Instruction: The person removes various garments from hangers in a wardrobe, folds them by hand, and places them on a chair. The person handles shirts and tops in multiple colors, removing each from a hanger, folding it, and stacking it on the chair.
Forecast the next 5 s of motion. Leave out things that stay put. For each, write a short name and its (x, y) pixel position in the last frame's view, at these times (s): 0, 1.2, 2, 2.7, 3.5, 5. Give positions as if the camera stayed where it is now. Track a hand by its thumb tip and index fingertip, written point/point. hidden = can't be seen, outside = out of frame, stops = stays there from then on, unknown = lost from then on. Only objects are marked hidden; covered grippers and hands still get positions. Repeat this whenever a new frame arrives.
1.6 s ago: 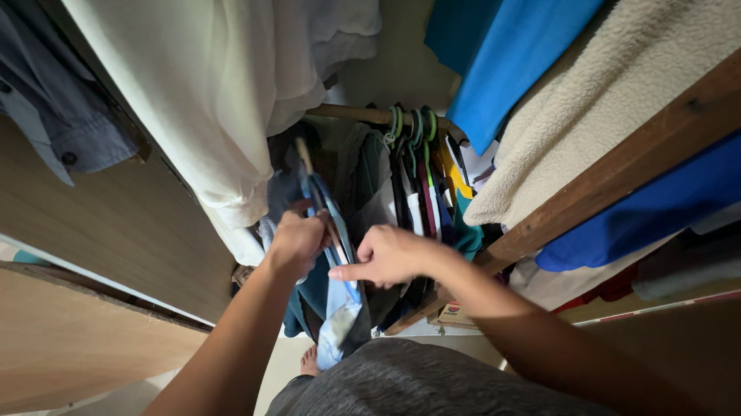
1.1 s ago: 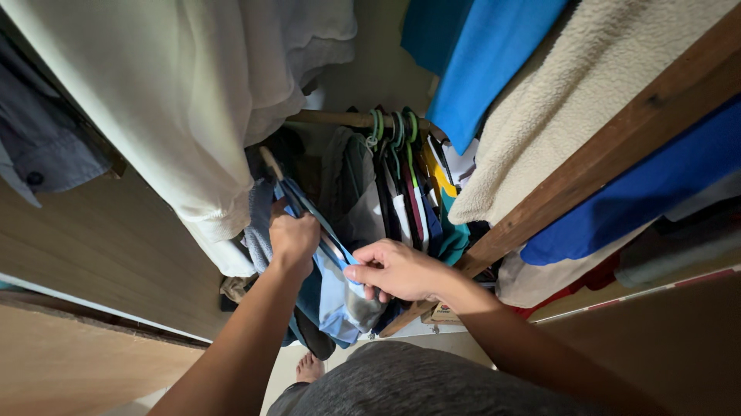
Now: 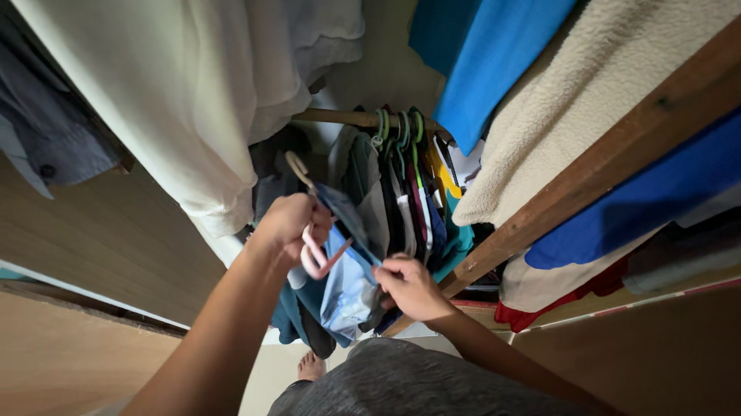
light blue shirt: (347, 283) (362, 280) (362, 257) (370, 259) (346, 252) outside
pink plastic hanger: (317, 237) (228, 266) (206, 323) (243, 205) (280, 168) hidden
left hand: (316, 207)/(315, 208) (269, 201)/(256, 241) (243, 281)/(274, 292) (278, 182)/(268, 206) (279, 164)/(276, 164) outside
right hand: (373, 272)/(369, 280) (362, 264)/(381, 250) (393, 213)/(381, 212) (391, 201)/(390, 217) (363, 207)/(357, 219) outside

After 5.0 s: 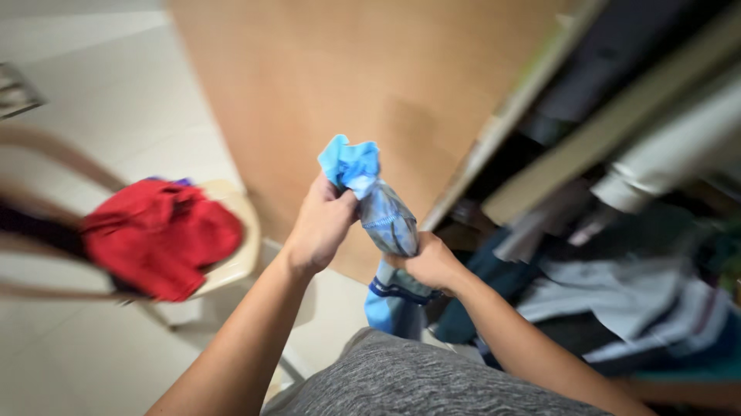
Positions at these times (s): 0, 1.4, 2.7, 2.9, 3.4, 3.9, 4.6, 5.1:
light blue shirt: (382, 217) (132, 308) (132, 308) (132, 308) hidden hidden hidden hidden
pale gray-green garment: (667, 277) (667, 277) (667, 277) (667, 277) (667, 277) (611, 261) (620, 276) (597, 240)
left hand: (365, 180)/(369, 163) (76, 261)/(68, 260) (435, 184)/(442, 188) (499, 185)/(502, 194) (607, 199)/(612, 209) (633, 224)/(631, 234) (638, 225)/(641, 237) (618, 218)/(621, 217)
right hand: (387, 259)/(395, 252) (185, 228)/(188, 226) (442, 194)/(430, 205) (503, 203)/(489, 210) (649, 240)/(641, 235) (660, 271)/(690, 258) (661, 247)/(679, 241) (612, 226)/(611, 225)

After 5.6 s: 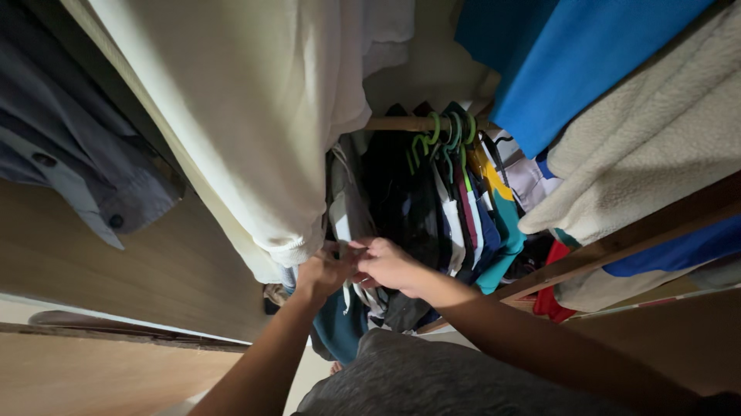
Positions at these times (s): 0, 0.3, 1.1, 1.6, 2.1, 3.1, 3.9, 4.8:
navy garment with white piping: hidden hidden hidden hidden hidden (430, 237) (416, 239) (408, 240)
metal wire hanger: hidden hidden hidden hidden hidden (422, 140) (422, 140) (397, 153)
pale gray-green garment: (351, 225) (368, 231) (356, 212) (344, 215) (320, 181) stops
black and dark gray garment: (405, 214) (405, 214) (405, 214) (399, 220) (388, 218) (360, 232) (343, 168) (343, 168)
lime green plastic hanger: (423, 141) (423, 141) (423, 141) (423, 141) (391, 135) hidden hidden hidden
left hand: (356, 254)/(340, 251) (378, 256)/(378, 249) (353, 211)/(341, 208) (325, 208)/(317, 205) (363, 194)/(358, 184) (328, 208)/(323, 212) (346, 212)/(345, 211) (391, 169)/(391, 174)
right hand: (356, 263)/(348, 243) (374, 242)/(382, 238) (375, 237)/(368, 239) (422, 223)/(422, 213) (398, 219)/(396, 207) (434, 235)/(447, 213) (424, 201)/(424, 200) (410, 198)/(406, 207)

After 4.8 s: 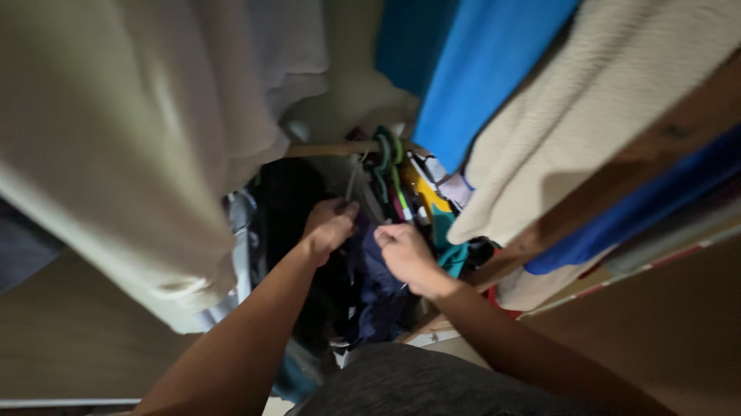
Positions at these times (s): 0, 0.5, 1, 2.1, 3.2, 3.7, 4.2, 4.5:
navy garment with white piping: (376, 277) (380, 276) (363, 273) (384, 263) (377, 256) (401, 282) (385, 305) (373, 303)
metal wire hanger: (352, 191) (364, 183) (344, 150) (338, 209) (316, 214) (342, 221) (323, 243) (314, 212)
left hand: (354, 204)/(355, 209) (349, 197)/(352, 192) (332, 156)/(340, 159) (339, 180)/(322, 186) (304, 182)/(296, 190) (319, 177)/(326, 179) (344, 175)/(345, 202) (333, 175)/(336, 184)
right hand: (376, 233)/(373, 242) (384, 220)/(382, 233) (371, 210)/(359, 201) (394, 232)/(398, 210) (417, 220)/(413, 214) (394, 241)/(389, 238) (374, 267)/(372, 249) (370, 283)/(366, 243)

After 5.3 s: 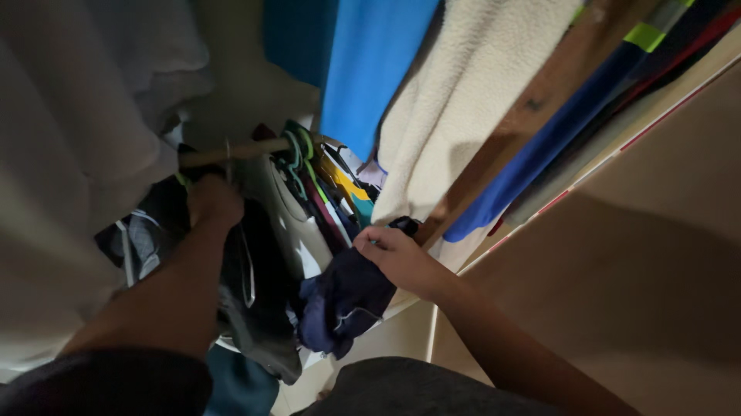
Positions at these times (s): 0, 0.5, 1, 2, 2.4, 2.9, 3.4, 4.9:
navy garment with white piping: (345, 298) (337, 337) (334, 376) outside hidden hidden hidden hidden
metal wire hanger: (241, 231) (267, 219) stops
white shirt: (299, 231) (299, 231) (299, 231) hidden hidden hidden hidden (285, 276)
left hand: (236, 189)/(226, 200) (305, 304)/(296, 279) (274, 337)/(276, 310) outside unknown
right hand: (356, 244)/(355, 253) (332, 273)/(321, 258) (354, 335)/(357, 316) unknown

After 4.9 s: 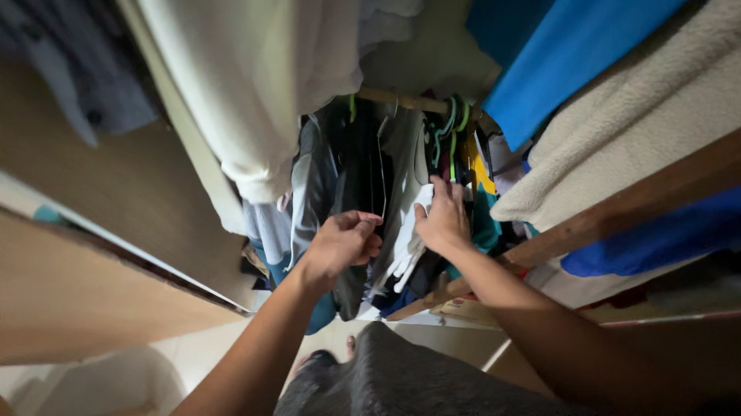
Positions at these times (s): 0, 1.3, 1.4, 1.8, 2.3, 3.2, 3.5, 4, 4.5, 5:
white shirt: (408, 220) (437, 196) (438, 196) (427, 205) (415, 199) (432, 247) (430, 222) (430, 203) (459, 193) (451, 180)
black plastic hanger: hidden (454, 137) (460, 136) (465, 136) (456, 116) (446, 124) (452, 121) (430, 117) (464, 101) (464, 101)
left hand: (372, 219)/(382, 224) (425, 169)/(423, 171) (428, 168)/(429, 169) (431, 149)/(436, 156) (432, 129)/(432, 135) (425, 128)/(430, 145) (426, 141)/(428, 151) (402, 166)/(390, 157) (437, 210)/(418, 205) (440, 141)/(423, 146)
right hand: (420, 206)/(436, 178) (442, 206)/(445, 205) (443, 221)/(448, 217) (431, 205)/(437, 209) (412, 181)/(410, 180) (455, 271)/(456, 270) (434, 227)/(437, 227) (446, 238)/(458, 238) (479, 178)/(479, 177) (489, 213)/(476, 219)

